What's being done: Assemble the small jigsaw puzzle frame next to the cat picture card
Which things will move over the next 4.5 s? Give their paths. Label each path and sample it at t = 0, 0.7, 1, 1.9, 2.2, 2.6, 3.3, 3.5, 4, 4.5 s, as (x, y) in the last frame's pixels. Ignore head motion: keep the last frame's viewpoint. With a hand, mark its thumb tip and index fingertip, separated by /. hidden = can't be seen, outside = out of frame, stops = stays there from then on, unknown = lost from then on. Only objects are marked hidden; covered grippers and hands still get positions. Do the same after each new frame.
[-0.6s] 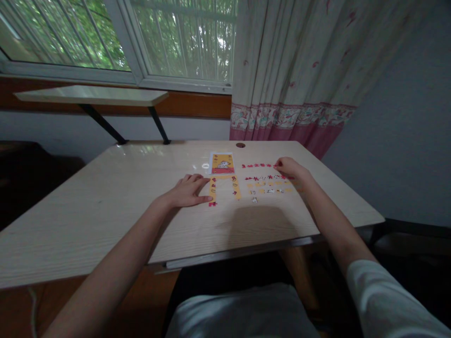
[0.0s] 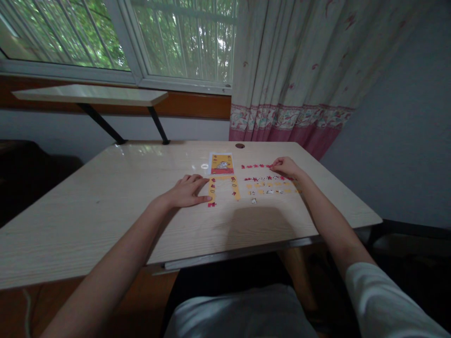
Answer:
red jigsaw piece: (271, 167) (234, 182) (233, 182) (237, 200) stops
left hand: (210, 199)/(209, 180) (235, 188)/(236, 191) (226, 185)/(229, 188) (220, 193)/(225, 188) (224, 201)/(230, 198) (228, 209)/(237, 204) (229, 211)/(237, 205) (230, 212)/(237, 205) (212, 196)/(215, 179) (212, 203)/(213, 178)
right hand: (271, 169)/(273, 168) (237, 184)/(236, 181) (238, 184)/(237, 180) (240, 204)/(240, 199) (240, 206)/(240, 202) (242, 204)/(240, 200) (242, 204)/(241, 204) (242, 204)/(241, 204) (238, 195)/(236, 188) (236, 201)/(235, 189)

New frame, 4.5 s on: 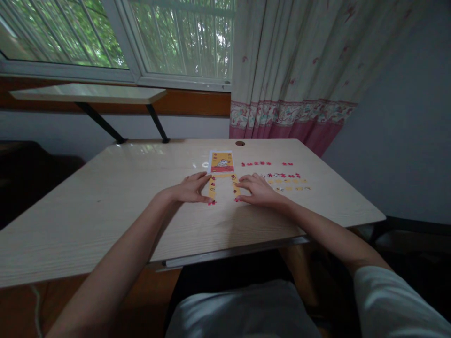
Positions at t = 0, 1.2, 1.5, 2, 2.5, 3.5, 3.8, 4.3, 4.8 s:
red jigsaw piece: (290, 164) (290, 164) (290, 164) (291, 164) (274, 161) (238, 208) stops
left hand: (212, 201)/(213, 176) (213, 193)/(212, 175) stops
right hand: (236, 199)/(235, 186) (273, 163)/(271, 163) (294, 163)/(292, 161) (291, 166)/(294, 167) (274, 165)/(273, 164) (241, 212)/(242, 212) (240, 211)/(241, 212) (245, 187)/(243, 190) unknown

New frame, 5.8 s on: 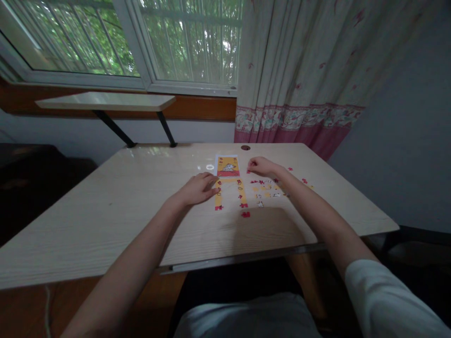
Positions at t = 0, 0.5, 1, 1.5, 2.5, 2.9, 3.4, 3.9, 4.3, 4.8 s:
red jigsaw piece: (249, 171) (238, 183) (232, 186) (227, 201) (219, 218) stops
left hand: (218, 190)/(219, 180) (235, 186)/(235, 188) (228, 188)/(228, 191) (218, 194)/(218, 191) (214, 197)/(213, 186) (214, 197)/(213, 186) (214, 197)/(213, 185) (214, 197)/(213, 186) (214, 197)/(213, 185) (220, 211)/(221, 186)
right hand: (248, 169)/(249, 170) (238, 182)/(241, 183) (238, 189)/(235, 180) (229, 206)/(229, 201) (221, 223)/(223, 218) (239, 191)/(237, 187) (279, 168)/(276, 166) (270, 170)/(268, 169) stops

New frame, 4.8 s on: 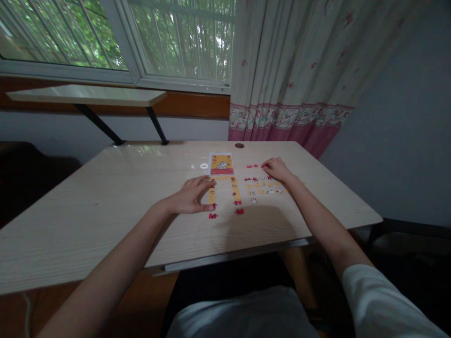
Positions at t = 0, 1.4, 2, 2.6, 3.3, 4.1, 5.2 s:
red jigsaw piece: (263, 166) (237, 174) (223, 178) (224, 183) (222, 183) (225, 185) (225, 186)
left hand: (213, 209)/(214, 184) (221, 185)/(221, 186) (221, 183)/(221, 185) (222, 185)/(222, 187) (220, 184)/(220, 186) (226, 186)/(227, 181) (224, 189)/(224, 179)
right hand: (264, 168)/(263, 167) (239, 174)/(239, 172) (228, 183)/(227, 177) (227, 187)/(224, 180) (228, 186)/(226, 181) stops

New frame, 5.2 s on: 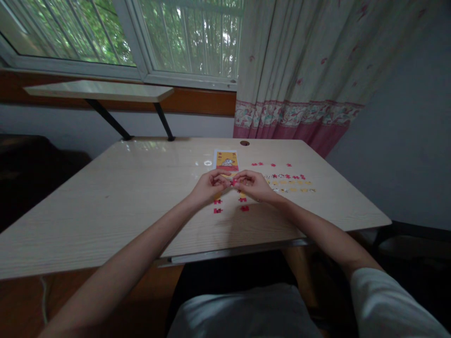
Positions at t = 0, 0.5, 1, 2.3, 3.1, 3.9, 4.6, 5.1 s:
red jigsaw piece: (234, 182) (245, 197) (243, 201) stops
left hand: (230, 185)/(230, 175) (241, 227)/(244, 216) (243, 226)/(247, 210) (243, 225)/(246, 210) (243, 226)/(246, 211) (243, 225)/(246, 210) (240, 225)/(245, 212) (229, 197)/(240, 197)
right hand: (235, 186)/(233, 180) (247, 198)/(244, 196) (245, 202)/(241, 203) (246, 203)/(246, 203) (248, 202)/(247, 203) (248, 202)/(249, 204) (248, 211)/(246, 205) (248, 213)/(246, 206)

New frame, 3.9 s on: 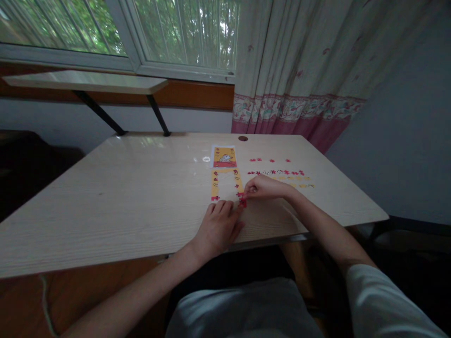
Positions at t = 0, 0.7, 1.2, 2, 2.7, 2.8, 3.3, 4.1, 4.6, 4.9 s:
left hand: (240, 222)/(244, 206) (237, 222)/(242, 208) (226, 193)/(237, 193) (224, 197)/(239, 196) (223, 198)/(239, 196) (223, 197)/(239, 196) (225, 195)/(237, 194) (214, 203)/(217, 175) stops
right hand: (246, 199)/(246, 201) (245, 208)/(243, 202) (246, 210)/(244, 202) (243, 208)/(243, 202) (240, 197)/(243, 196) (241, 197)/(243, 196) (244, 195)/(243, 194) (239, 203)/(234, 175) stops

